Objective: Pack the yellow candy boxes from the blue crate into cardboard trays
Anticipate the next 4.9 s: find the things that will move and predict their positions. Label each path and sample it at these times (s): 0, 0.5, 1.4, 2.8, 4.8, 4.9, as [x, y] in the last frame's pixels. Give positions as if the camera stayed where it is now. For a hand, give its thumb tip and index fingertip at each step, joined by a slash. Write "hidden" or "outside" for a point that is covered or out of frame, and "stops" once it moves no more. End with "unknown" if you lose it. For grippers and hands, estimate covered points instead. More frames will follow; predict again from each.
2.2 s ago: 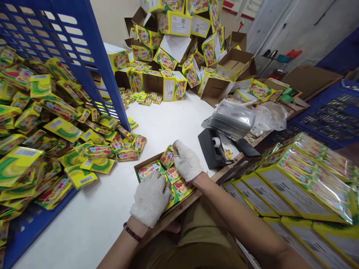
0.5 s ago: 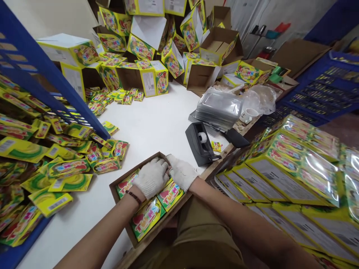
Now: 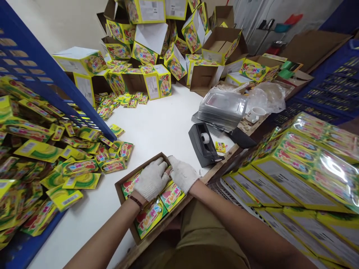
yellow candy box: [113, 165] [113, 165] [106, 157] [166, 175] hidden hidden
yellow candy box: [126, 151] [126, 151] [126, 151] [126, 151] [140, 152] [153, 160]
left hand: [168, 169]/[167, 168] [168, 173]/[168, 172] [110, 159]/[105, 161] [165, 180]/[166, 166] [144, 172]/[147, 177] [150, 192]/[146, 196]
right hand: [169, 169]/[167, 162] [174, 173]/[167, 165] [145, 168]/[143, 160] [162, 156]/[157, 153] [149, 155]/[141, 146] [156, 156]/[152, 152]

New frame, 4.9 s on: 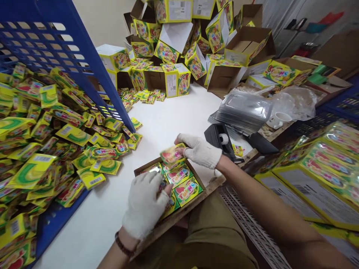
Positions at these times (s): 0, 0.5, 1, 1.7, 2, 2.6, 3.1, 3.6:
yellow candy box: [173, 153] [171, 163] [171, 163] [171, 163] hidden hidden hidden hidden
yellow candy box: hidden hidden hidden [89, 167] [147, 190] [142, 191] [157, 209] [159, 213]
left hand: [169, 182]/[165, 186] [168, 182]/[169, 177] [190, 183]/[184, 162] [94, 170]/[96, 166] [132, 190]/[146, 189] [117, 186]/[127, 171] [122, 211]/[132, 193] unknown
right hand: [177, 149]/[172, 146] [178, 153]/[175, 143] [188, 169]/[182, 162] [185, 165]/[177, 155] [137, 195]/[132, 183] [131, 209]/[133, 171] [159, 238]/[143, 198] [163, 225]/[151, 208]

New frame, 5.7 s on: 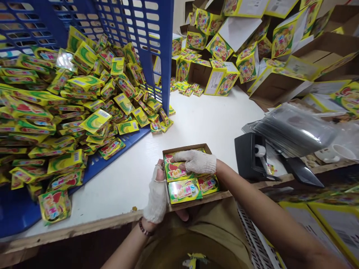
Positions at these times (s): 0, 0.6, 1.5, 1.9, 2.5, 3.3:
yellow candy box: [112, 148] [117, 149] [178, 154] [172, 156] [172, 156] hidden
yellow candy box: hidden hidden [151, 143] [153, 145] [141, 146] [175, 154]
right hand: [180, 166]/[171, 164] [176, 164]/[172, 164] [184, 151]/[181, 150] [182, 152]/[180, 152] [180, 155]/[180, 158] [185, 150]/[183, 146]

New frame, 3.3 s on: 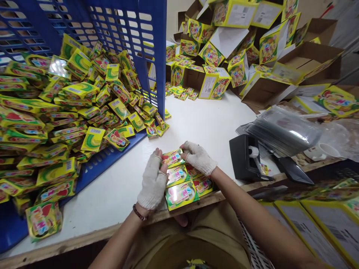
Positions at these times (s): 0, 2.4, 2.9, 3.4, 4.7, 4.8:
bunch of yellow candy boxes: hidden [124, 192] [173, 180] hidden hidden hidden
left hand: [164, 164]/[161, 152] [105, 179]/[119, 172] [176, 191]/[178, 173] [180, 190]/[183, 183] [177, 191]/[179, 190] [176, 191]/[178, 191]
right hand: [182, 155]/[180, 150] [129, 192]/[126, 185] [201, 181]/[202, 185] [186, 168]/[190, 171] [188, 173]/[194, 175] [191, 174]/[197, 177]

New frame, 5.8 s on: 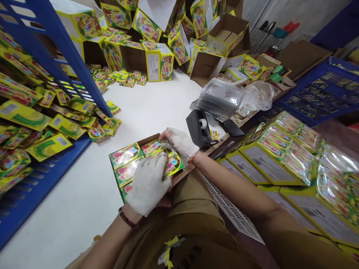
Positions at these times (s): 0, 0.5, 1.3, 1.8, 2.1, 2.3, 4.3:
bunch of yellow candy boxes: [163, 158] [143, 169] [138, 169] [139, 169] [140, 169] [141, 169] hidden
left hand: [168, 173]/[166, 158] [150, 176]/[133, 158] [143, 177]/[128, 160] [146, 177]/[129, 160] [147, 177]/[131, 159] [149, 176]/[131, 158] outside
right hand: [165, 130]/[161, 139] [173, 162]/[171, 159] [169, 166]/[167, 163] [173, 178]/[164, 168] [174, 171]/[174, 174] [170, 170]/[171, 172] [155, 174]/[145, 172]

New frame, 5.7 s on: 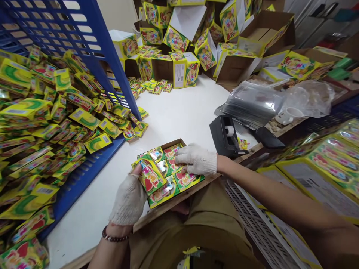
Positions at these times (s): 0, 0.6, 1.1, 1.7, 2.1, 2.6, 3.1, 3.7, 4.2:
yellow candy box: [150, 176] [176, 151] [175, 149] [172, 150] [170, 151] [170, 151] hidden hidden hidden
yellow candy box: [130, 134] [130, 134] [130, 134] [130, 134] [138, 129] [138, 128] [177, 155] [177, 162] [177, 162]
left hand: [145, 162]/[150, 159] [168, 148]/[156, 138] [167, 158]/[166, 154] [182, 167]/[180, 156] [144, 137]/[144, 136] [134, 129]/[134, 131] [141, 142]/[142, 138] unknown
right hand: [181, 170]/[178, 165] [180, 141]/[168, 128] [180, 147]/[177, 138] [180, 154]/[174, 148] [177, 160]/[173, 156] [177, 155]/[171, 149] [178, 151]/[168, 145] [175, 162]/[169, 154] [182, 137]/[175, 129]

